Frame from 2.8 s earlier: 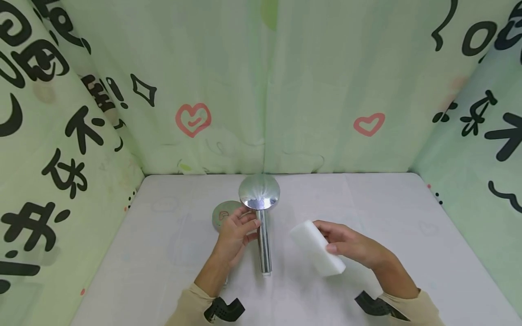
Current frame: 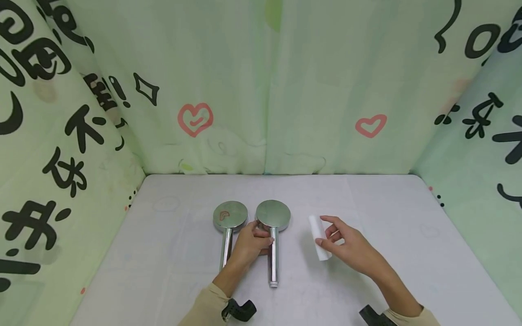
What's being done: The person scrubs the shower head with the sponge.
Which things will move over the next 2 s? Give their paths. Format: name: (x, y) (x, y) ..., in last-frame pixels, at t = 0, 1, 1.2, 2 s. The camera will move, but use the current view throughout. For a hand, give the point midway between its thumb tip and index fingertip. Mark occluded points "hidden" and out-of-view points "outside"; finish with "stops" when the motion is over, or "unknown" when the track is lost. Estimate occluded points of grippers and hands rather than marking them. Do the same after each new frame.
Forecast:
white sponge: (320, 238) (324, 241) (324, 243) (320, 249)
left hand: (273, 229) (255, 223) (248, 222) (244, 223)
right hand: (323, 227) (327, 232) (329, 234) (325, 240)

